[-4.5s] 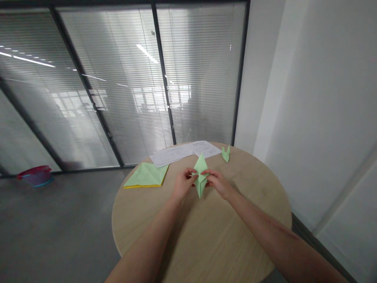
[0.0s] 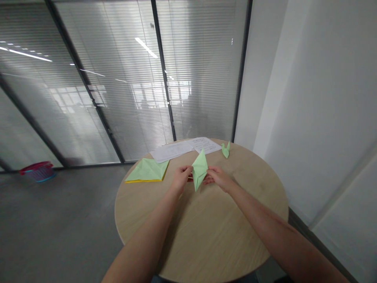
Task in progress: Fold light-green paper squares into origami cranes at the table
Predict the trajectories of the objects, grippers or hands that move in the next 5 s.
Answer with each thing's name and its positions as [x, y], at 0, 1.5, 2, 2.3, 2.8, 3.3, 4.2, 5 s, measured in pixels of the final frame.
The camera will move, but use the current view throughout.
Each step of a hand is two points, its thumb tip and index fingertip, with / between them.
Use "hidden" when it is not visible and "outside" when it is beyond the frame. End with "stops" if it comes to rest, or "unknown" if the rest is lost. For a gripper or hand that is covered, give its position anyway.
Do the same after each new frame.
left hand: [194, 167]/[196, 171] [196, 167]/[197, 171] [198, 168]/[198, 171] [197, 167]/[198, 170] [196, 169]/[195, 169] [199, 171]/[198, 168] [198, 174]/[197, 162] [194, 175]/[195, 161]
right hand: [205, 171]/[200, 172] [206, 168]/[204, 166] [204, 170]/[201, 169] [203, 172]/[200, 172] [204, 170]/[202, 171] [205, 168]/[202, 170] [206, 169]/[205, 161] [207, 173]/[204, 160]

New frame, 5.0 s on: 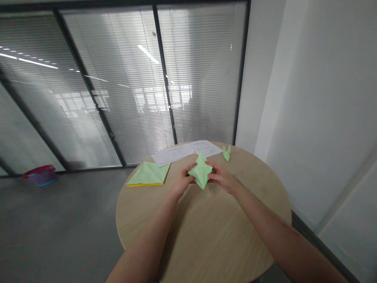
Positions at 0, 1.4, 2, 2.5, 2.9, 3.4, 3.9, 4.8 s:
light-green partly folded origami paper: [201, 171] [207, 174] [203, 175] [203, 180] [204, 181] [202, 178] [202, 182] [202, 192]
left hand: [196, 178]/[197, 164] [197, 170]/[203, 169] [199, 170]/[200, 168] [199, 171]/[198, 170] [202, 175]/[203, 171] [200, 173]/[199, 172] [202, 175]/[201, 171] [195, 172]/[199, 173]
right hand: [208, 176]/[205, 164] [209, 170]/[207, 169] [212, 166]/[204, 166] [205, 173]/[202, 169] [205, 175]/[207, 161] [203, 177]/[202, 175] [202, 180]/[201, 180] [200, 193]/[199, 194]

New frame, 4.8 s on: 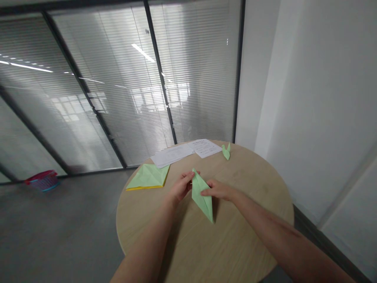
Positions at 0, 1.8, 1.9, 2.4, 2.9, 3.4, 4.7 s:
light-green partly folded origami paper: [202, 194] [196, 178] [198, 176] [194, 177] [191, 176] [200, 180] [203, 177]
right hand: [201, 195]/[199, 196] [201, 190]/[205, 192] [202, 188]/[206, 191] [201, 189]/[206, 193] [202, 185]/[204, 189] [205, 177]/[206, 179] [203, 178]/[203, 178]

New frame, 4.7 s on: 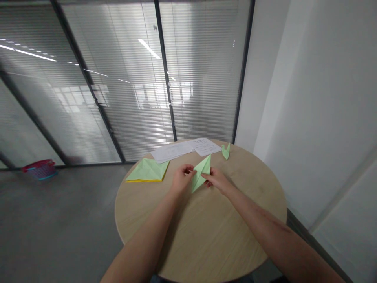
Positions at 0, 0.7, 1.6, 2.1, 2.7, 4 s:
light-green partly folded origami paper: [201, 173] [203, 173] [200, 175] [200, 181] [205, 173] [199, 175]
left hand: [195, 171]/[195, 170] [195, 168]/[196, 171] [200, 174]/[199, 172] [198, 170]/[196, 176] [202, 179]/[199, 185] [199, 174]/[199, 178]
right hand: [201, 175]/[201, 175] [202, 172]/[202, 175] [201, 174]/[199, 177] [200, 180]/[199, 183] [205, 172]/[204, 174] [203, 173]/[202, 175]

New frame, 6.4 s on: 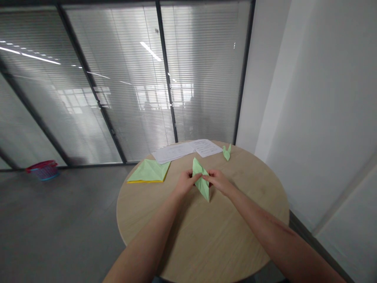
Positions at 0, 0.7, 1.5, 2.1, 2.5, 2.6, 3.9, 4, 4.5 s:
left hand: [202, 175]/[202, 177] [197, 170]/[197, 173] [196, 171]/[194, 169] [199, 173]/[203, 172] stops
right hand: [202, 177]/[202, 180] [199, 189]/[198, 186] [203, 174]/[203, 176] [202, 175]/[202, 174] [202, 175]/[200, 172] [202, 175]/[200, 172] [205, 171]/[203, 168] [206, 170]/[204, 169] [204, 174]/[204, 173]

